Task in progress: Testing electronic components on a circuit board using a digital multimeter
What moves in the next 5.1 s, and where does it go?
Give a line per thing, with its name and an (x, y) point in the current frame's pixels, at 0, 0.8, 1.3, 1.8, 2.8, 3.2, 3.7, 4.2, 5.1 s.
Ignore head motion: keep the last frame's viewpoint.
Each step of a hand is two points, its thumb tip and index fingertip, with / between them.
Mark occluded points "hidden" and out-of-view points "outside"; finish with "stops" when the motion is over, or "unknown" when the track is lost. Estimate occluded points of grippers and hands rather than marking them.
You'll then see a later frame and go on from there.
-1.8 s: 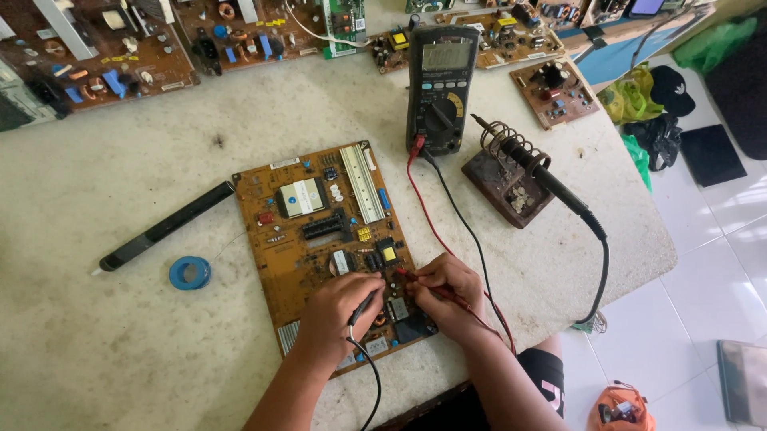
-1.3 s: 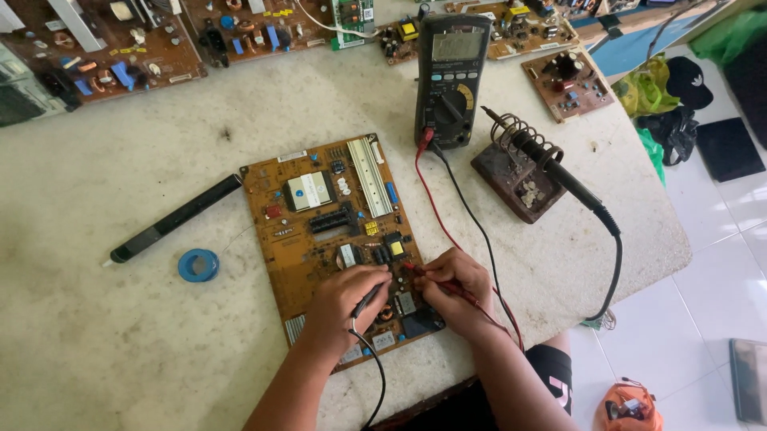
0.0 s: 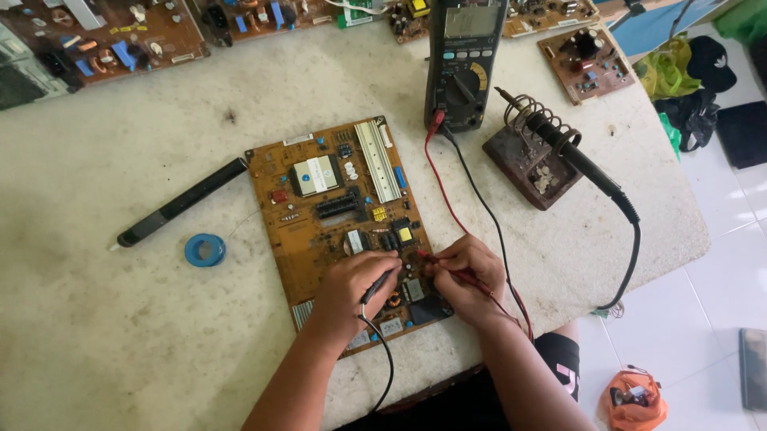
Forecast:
black multimeter probe: (378, 284) (376, 285) (375, 284) (376, 285) (359, 264) (362, 248) stops
left hand: (404, 268)/(401, 265) (400, 269)/(401, 265) (400, 268)/(402, 263) (400, 268)/(401, 261) (386, 249)/(387, 243) (388, 235)/(389, 231) stops

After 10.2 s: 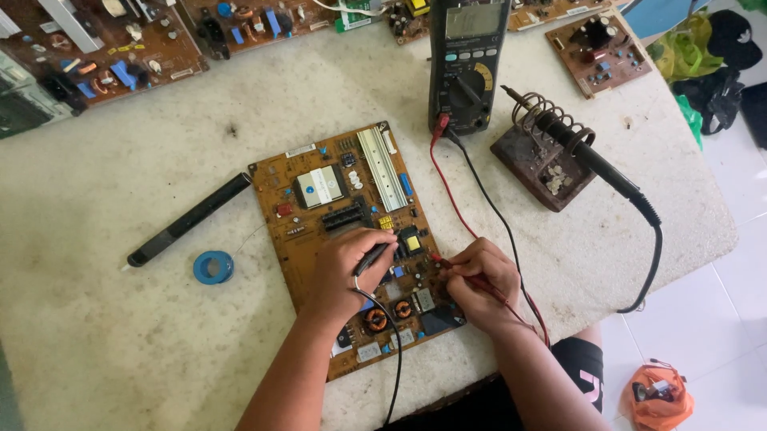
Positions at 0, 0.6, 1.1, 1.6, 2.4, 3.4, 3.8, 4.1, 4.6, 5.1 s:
black multimeter probe: (372, 257) (371, 257) (371, 257) (355, 267) (356, 284) stops
left hand: (396, 246)/(398, 242) (396, 245)/(398, 242) (394, 245)/(397, 242) (384, 256)/(385, 251) (387, 281)/(386, 275) stops

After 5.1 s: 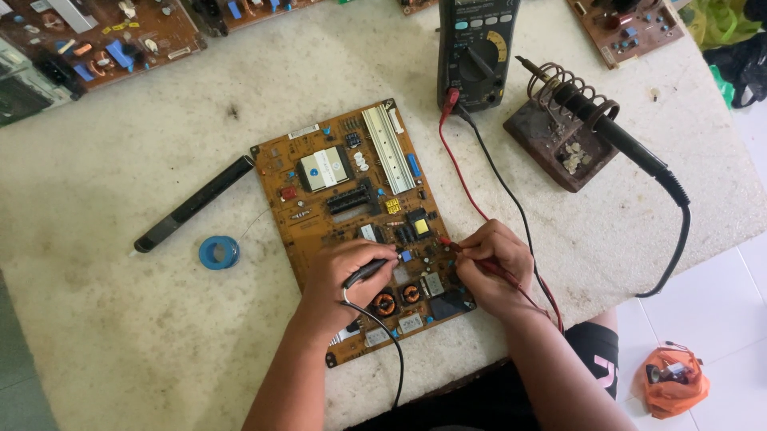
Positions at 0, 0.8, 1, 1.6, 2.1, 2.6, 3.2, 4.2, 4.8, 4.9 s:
black multimeter probe: (367, 269) (367, 269) (367, 270) (345, 265) (299, 268) (313, 275) stops
left hand: (392, 264)/(398, 257) (392, 263)/(398, 256) (394, 262)/(398, 256) (377, 259)/(377, 255) (339, 265)/(334, 264) (345, 283)/(344, 280) stops

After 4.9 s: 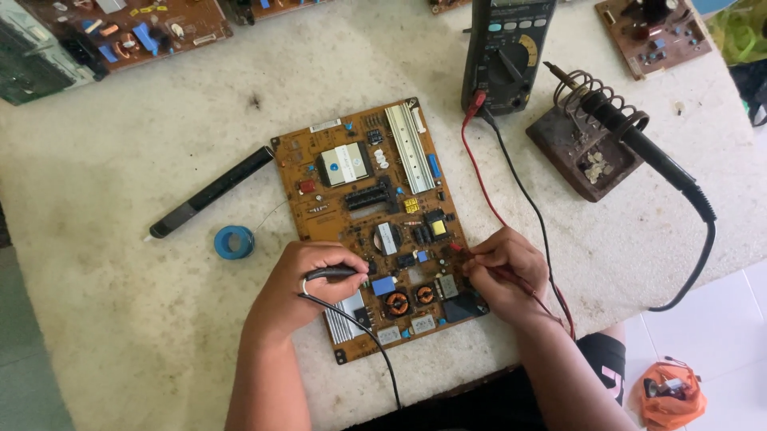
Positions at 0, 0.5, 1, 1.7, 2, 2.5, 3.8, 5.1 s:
black multimeter probe: (333, 272) (333, 271) (334, 270) (332, 270) (332, 269) (330, 269) (307, 305) (319, 298)
red multimeter probe: (489, 266) (490, 265) (489, 265) (480, 277) (460, 296) (455, 299) stops
left hand: (363, 278)/(365, 277) (364, 276)/(367, 277) (363, 276)/(366, 276) (361, 275)/(365, 275) (361, 275)/(366, 274) (361, 275)/(365, 274) (348, 313)/(348, 310) (351, 305)/(353, 304)
right hand: (468, 260)/(477, 264) (467, 261)/(477, 267) (467, 261)/(476, 265) (463, 282)/(470, 279) (444, 299)/(456, 299) (440, 299)/(450, 303) stops

